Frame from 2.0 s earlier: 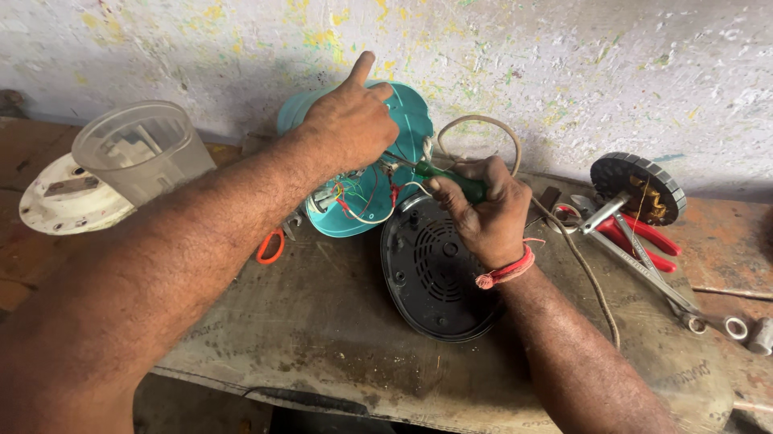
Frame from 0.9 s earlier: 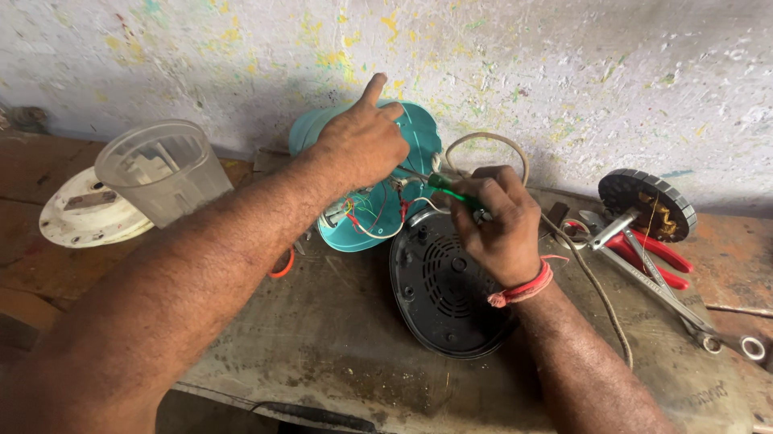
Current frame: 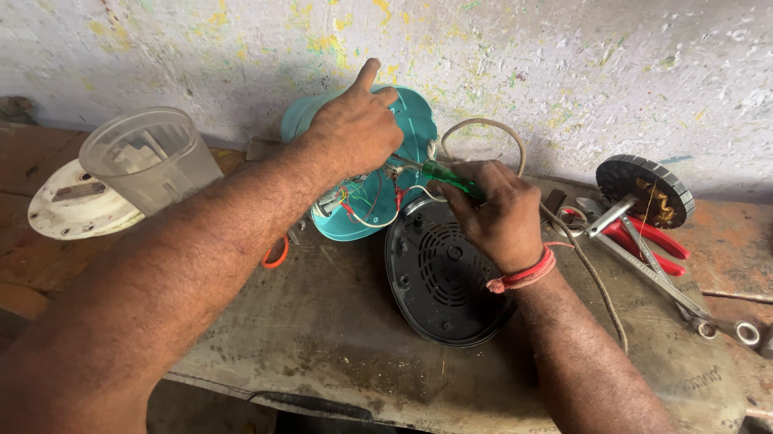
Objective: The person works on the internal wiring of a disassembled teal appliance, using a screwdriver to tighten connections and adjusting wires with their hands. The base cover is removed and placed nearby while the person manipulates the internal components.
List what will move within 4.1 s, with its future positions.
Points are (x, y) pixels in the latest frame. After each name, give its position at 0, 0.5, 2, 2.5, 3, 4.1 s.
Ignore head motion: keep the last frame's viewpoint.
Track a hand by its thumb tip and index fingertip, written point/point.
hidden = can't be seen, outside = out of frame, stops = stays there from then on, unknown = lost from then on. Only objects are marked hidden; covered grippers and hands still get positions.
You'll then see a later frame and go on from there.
right hand: (436, 188)/(453, 171) (436, 197)/(446, 168) (443, 188)/(443, 173) (445, 206)/(436, 196) (443, 204)/(439, 177) (454, 199)/(444, 190)

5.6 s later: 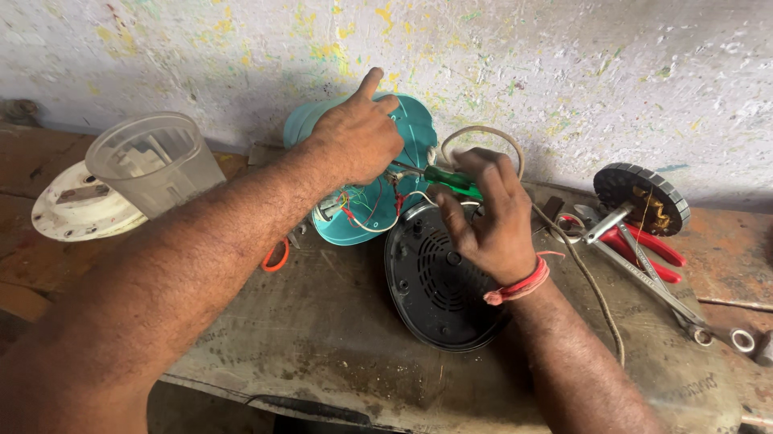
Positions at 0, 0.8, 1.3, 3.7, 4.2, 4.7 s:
green-handled screwdriver: (443, 178) (480, 176) (542, 153) hidden hidden hidden
left hand: (367, 157)/(355, 155) (368, 157)/(354, 154) (402, 201)/(399, 190) (403, 241)/(391, 238) stops
right hand: (447, 198)/(460, 165) (511, 180)/(512, 170) (559, 148)/(565, 148) unknown

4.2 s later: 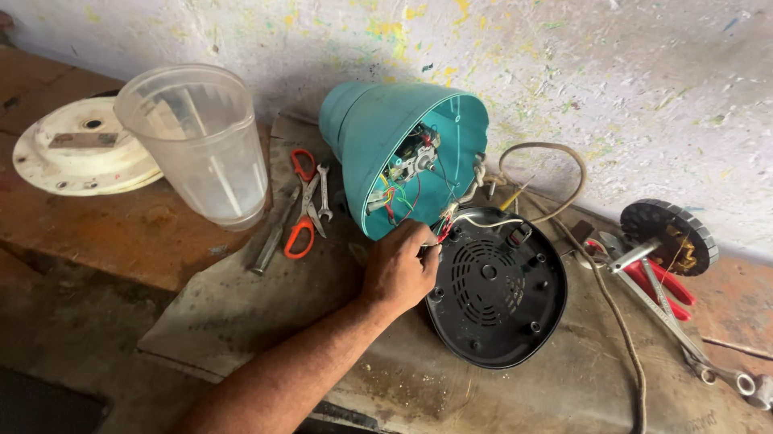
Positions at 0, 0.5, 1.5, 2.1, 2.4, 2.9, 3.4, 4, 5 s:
black vented base cover: (494, 286) (494, 286) (492, 294) (497, 293) (497, 291) (507, 304) stops
left hand: (439, 248)/(428, 244) (432, 247)/(425, 245) (426, 251)/(433, 238) (362, 204)/(338, 175) (375, 205)/(337, 170) (366, 204)/(343, 167) (369, 203)/(345, 166) (309, 137)/(304, 132) (328, 89)/(323, 76)

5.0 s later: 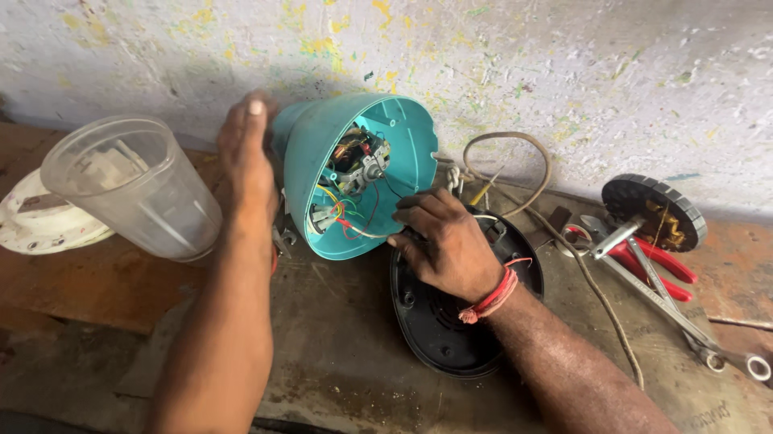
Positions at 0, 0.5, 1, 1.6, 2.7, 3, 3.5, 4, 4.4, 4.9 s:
teal appliance housing: (358, 169) (366, 171) (379, 189) (376, 191) (367, 193) (370, 192) stops
left hand: (271, 111)/(271, 98) (377, 120)/(390, 80) (384, 141)/(399, 109) (403, 133)/(400, 111) (402, 107)/(397, 112) (401, 107)/(397, 111) (400, 110)/(396, 113) (401, 109)/(399, 113) (394, 104)/(400, 112) (392, 106)/(397, 116)
right hand: (393, 246)/(394, 218) (403, 243)/(402, 209) (393, 259)/(388, 238) (409, 229)/(405, 207) (422, 167)/(416, 157) (439, 178)/(427, 161) (471, 176)/(465, 157) (406, 247)/(375, 235) (440, 192)/(436, 185) (389, 243)/(382, 221)

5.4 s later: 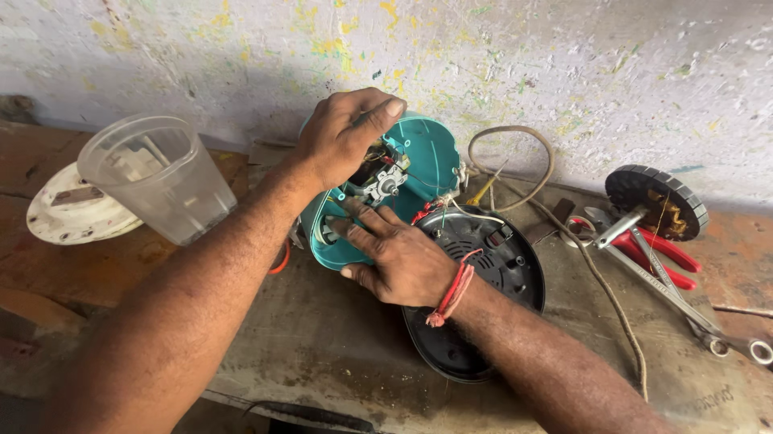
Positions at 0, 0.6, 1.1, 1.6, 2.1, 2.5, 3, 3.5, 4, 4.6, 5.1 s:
left hand: (399, 107)/(399, 115) (400, 109)/(400, 112) (398, 110)/(400, 112) (399, 109)/(402, 109) (395, 110)/(401, 110) (396, 111)/(400, 110) (395, 111)/(400, 113) (395, 112)/(398, 115) (395, 112)/(398, 114) (399, 114)/(401, 112) (404, 134)/(398, 113)
right hand: (348, 277)/(333, 219) (354, 271)/(340, 212) (353, 272)/(342, 225) (350, 255)/(349, 212) (375, 223)/(383, 186) (395, 217)/(392, 183) (398, 216)/(399, 204) (425, 197)/(419, 177) (413, 195)/(417, 175) (413, 198)/(411, 172) (435, 180)/(442, 160)

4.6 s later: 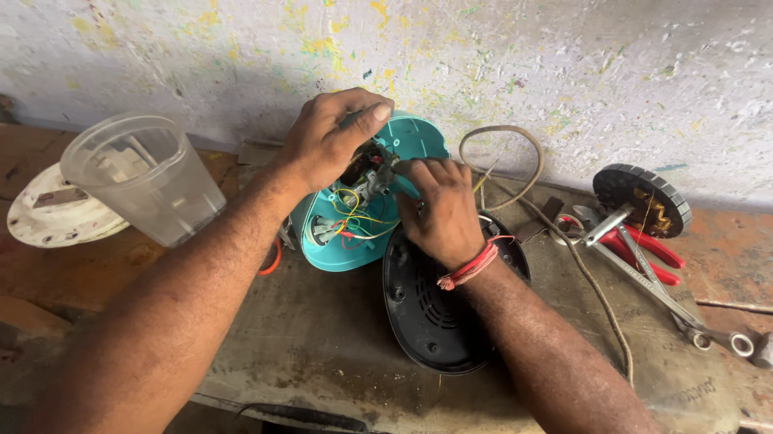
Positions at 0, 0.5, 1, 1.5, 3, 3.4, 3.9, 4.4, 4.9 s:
small dark sandpaper strip: (551, 210) (551, 210) (551, 193) (551, 177) (518, 191) stops
left hand: (389, 111)/(390, 109) (394, 131)/(388, 111) (398, 130)/(390, 112) (387, 117)/(378, 79) (415, 199)/(364, 128) (413, 204)/(373, 129) (407, 204)/(377, 137) (412, 224)/(390, 153) (415, 228)/(396, 158)
right hand: (403, 195)/(401, 170) (425, 177)/(432, 157) (534, 233)/(521, 221) (566, 153)/(559, 147) (513, 169)/(512, 157) (514, 172)/(513, 161) (509, 177)/(507, 166) (507, 178)/(506, 167) (511, 171)/(508, 159)

